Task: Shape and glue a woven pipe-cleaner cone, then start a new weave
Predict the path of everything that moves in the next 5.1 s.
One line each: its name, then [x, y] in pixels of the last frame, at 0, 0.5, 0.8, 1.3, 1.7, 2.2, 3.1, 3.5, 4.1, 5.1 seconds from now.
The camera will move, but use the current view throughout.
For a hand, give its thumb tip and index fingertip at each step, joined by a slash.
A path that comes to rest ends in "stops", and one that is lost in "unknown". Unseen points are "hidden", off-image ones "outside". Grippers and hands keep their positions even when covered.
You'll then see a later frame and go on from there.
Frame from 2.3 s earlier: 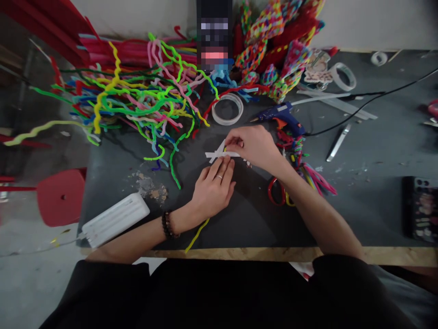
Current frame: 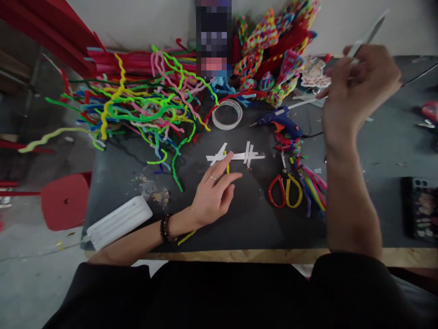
white tape roll: [368, 38] [217, 174] [217, 177] [219, 179] [219, 178] [217, 175] [200, 158] [199, 157] [199, 154] [199, 152]
left hand: [232, 185]/[242, 175] [212, 176]/[218, 177] [210, 176]/[214, 180] [208, 175]/[214, 182] [207, 173]/[212, 181] [214, 178]/[217, 179] [213, 158]/[229, 152] [217, 162]/[226, 156] [215, 160]/[221, 155] [217, 164]/[224, 157]
right hand: [293, 94]/[289, 107] [227, 181]/[219, 175] [227, 181]/[220, 178] [229, 183]/[222, 180] [229, 182]/[223, 178] [235, 170]/[228, 161] [264, 143]/[261, 148] [260, 148]/[258, 152] [259, 151]/[258, 154] [257, 154]/[258, 157]

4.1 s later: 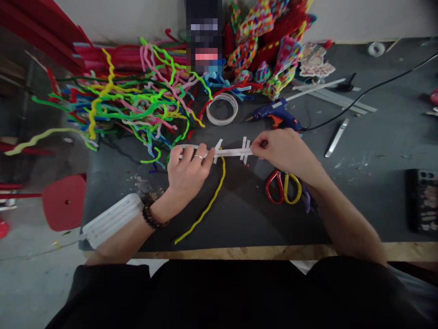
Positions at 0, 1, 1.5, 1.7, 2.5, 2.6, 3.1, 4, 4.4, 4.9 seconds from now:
left hand: [209, 158]/[215, 152] [212, 162]/[219, 154] [212, 163]/[219, 153] [211, 163]/[221, 152] [211, 168]/[229, 152] [212, 168]/[228, 151] [208, 168]/[222, 155] [209, 165]/[214, 152] [209, 157]/[211, 151] [211, 155]/[213, 154]
right hand: [255, 146]/[254, 150] [253, 150]/[254, 153] [252, 149]/[255, 152] [251, 150]/[254, 153] [244, 149]/[253, 151] [244, 150]/[252, 151] [251, 149]/[252, 147] [226, 152]/[220, 152] [220, 150]/[217, 151] [222, 150]/[218, 150]

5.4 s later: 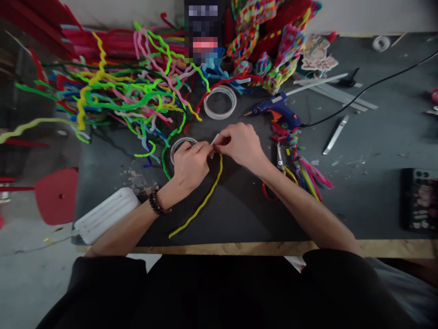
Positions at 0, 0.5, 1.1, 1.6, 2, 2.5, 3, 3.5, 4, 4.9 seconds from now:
white tape roll: [185, 152] [183, 162] [188, 158] [182, 156] [182, 157] [183, 157] [186, 158] [181, 157] [182, 158] [184, 164]
left hand: [204, 154]/[213, 155] [202, 166]/[214, 160] [208, 163]/[222, 156] [204, 156]/[212, 145] [203, 156]/[217, 137] [204, 159]/[219, 148] [207, 160]/[220, 148] [204, 160]/[218, 150] [204, 161]/[221, 146] [199, 165]/[206, 136]
right hand: [218, 146]/[215, 146] [236, 126]/[231, 128] [249, 147]/[236, 149] [225, 142]/[231, 146] [224, 142]/[230, 145] [224, 146]/[227, 145] [231, 137]/[233, 137] [232, 137]/[233, 139] [238, 145]/[243, 144] [234, 150]/[233, 144]

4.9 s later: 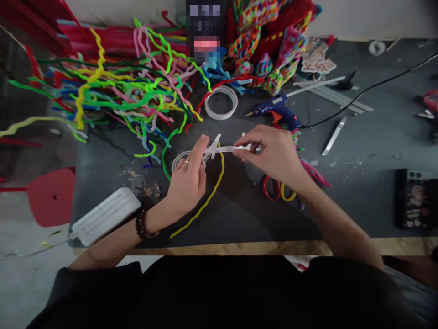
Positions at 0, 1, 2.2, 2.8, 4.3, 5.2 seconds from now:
white tape roll: [187, 164] [186, 162] [189, 161] [185, 163] [191, 170] [203, 170]
left hand: [201, 165]/[209, 137] [201, 173]/[214, 156] [207, 168]/[216, 156] [207, 171]/[210, 154] [206, 167]/[206, 165] [215, 185]/[222, 184]
right hand: [236, 150]/[235, 145] [219, 138]/[223, 137] [220, 134]/[222, 133] [215, 143]/[214, 142] unknown

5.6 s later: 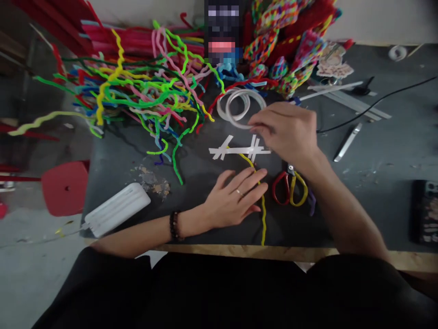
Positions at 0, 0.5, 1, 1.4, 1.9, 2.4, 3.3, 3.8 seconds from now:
yellow pipe cleaner: [263, 195] [263, 195] [222, 198] [221, 196] [222, 195] [228, 198] stops
left hand: [257, 203]/[261, 184] [225, 166]/[230, 150] [220, 165]/[229, 149] [220, 166]/[230, 147] [219, 166]/[228, 148] [220, 165]/[232, 144] [216, 159]/[230, 138] [218, 160]/[238, 143]
right hand: [254, 126]/[246, 127] [242, 144]/[250, 140] [230, 180]/[238, 181] [229, 179]/[227, 164] [229, 182]/[224, 165] [231, 181]/[223, 164] [222, 205]/[225, 198] [219, 223]/[220, 227]

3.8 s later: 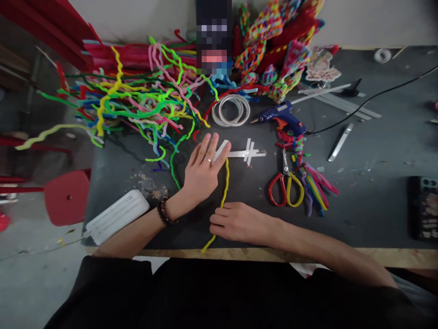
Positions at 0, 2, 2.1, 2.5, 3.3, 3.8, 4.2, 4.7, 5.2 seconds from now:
pink pipe cleaner: [173, 81] [183, 66] [167, 40] [186, 181] [182, 201] [182, 204] [182, 195] [187, 194] [197, 188]
left hand: [215, 165]/[233, 147] [229, 180]/[237, 177] [228, 179]/[242, 173] [224, 177]/[235, 177] [230, 170]/[232, 170] [235, 174]/[234, 182] [223, 175]/[230, 179] [232, 178]/[235, 182] [236, 169]/[231, 180]
right hand: [218, 226]/[220, 230] [215, 98]/[209, 100] [228, 107]/[220, 109] [247, 162]/[239, 161] [238, 169]/[240, 168] [240, 174]/[233, 175] [244, 176]/[244, 183] [247, 175]/[248, 179] [240, 176]/[237, 162]

